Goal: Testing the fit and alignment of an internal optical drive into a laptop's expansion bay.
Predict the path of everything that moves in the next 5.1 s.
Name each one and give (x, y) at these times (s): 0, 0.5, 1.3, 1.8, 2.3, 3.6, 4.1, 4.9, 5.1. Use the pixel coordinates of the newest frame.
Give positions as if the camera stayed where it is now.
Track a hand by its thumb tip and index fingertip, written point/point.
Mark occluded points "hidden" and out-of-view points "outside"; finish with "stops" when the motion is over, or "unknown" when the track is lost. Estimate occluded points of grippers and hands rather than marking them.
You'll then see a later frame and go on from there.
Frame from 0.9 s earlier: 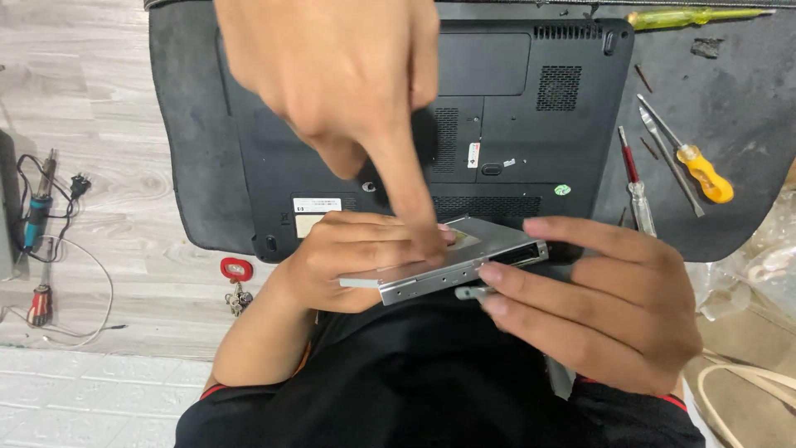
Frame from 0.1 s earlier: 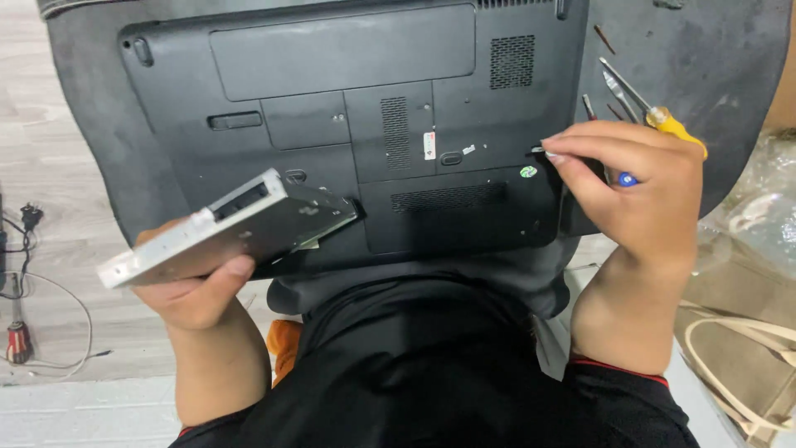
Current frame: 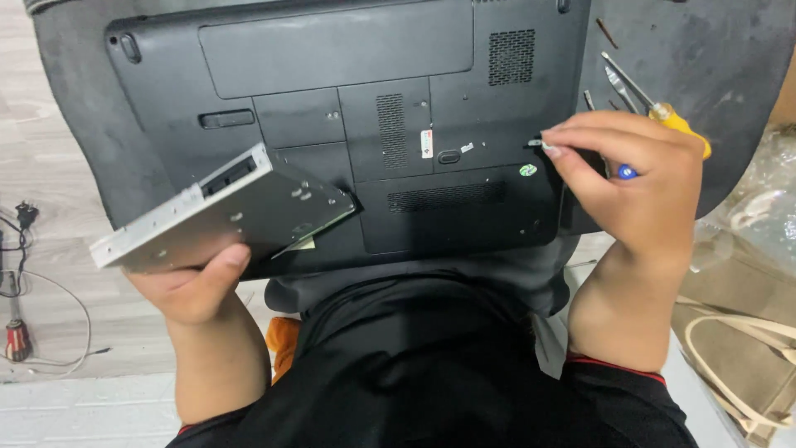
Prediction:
silver optical drive: (230, 218) (224, 193) (207, 177) (223, 179) (227, 177) (223, 175) (225, 177) (222, 172) (222, 172)
small metal bracket: (540, 143) (513, 132) stops
blue-capped precision screwdriver: (626, 172) (586, 165) (666, 85) (707, 44) (611, 138) (524, 188) (545, 202) (577, 223) (602, 221)
left hand: (234, 248)/(179, 204) (227, 223)/(160, 176) (215, 218)/(143, 163) (228, 214)/(169, 159) (229, 213)/(171, 158) (224, 212)/(162, 156) (227, 213)/(168, 160) (224, 211)/(157, 151) (224, 211)/(163, 156)
right hand: (556, 136)/(550, 138) (517, 124)/(523, 123) unknown

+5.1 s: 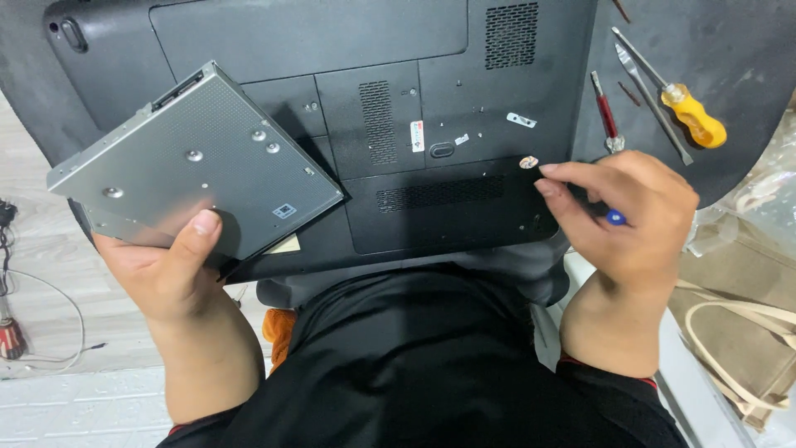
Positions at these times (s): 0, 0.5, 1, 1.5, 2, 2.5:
silver optical drive: (201, 171) (219, 209) (365, 273) (388, 288) (402, 281) (411, 282)
blue-capped precision screwdriver: (616, 218) (582, 234) (522, 299) (539, 294) stops
left hand: (206, 214)/(134, 155) (236, 249)/(166, 210) (382, 346)/(408, 319) (295, 397)/(276, 206) (361, 300)/(372, 244) (375, 308)/(376, 257)
right hand: (542, 171)/(549, 170) (511, 190)/(510, 187) (466, 296)/(463, 298) (484, 285)/(505, 297) (482, 293)/(486, 293) (478, 288)/(470, 272)

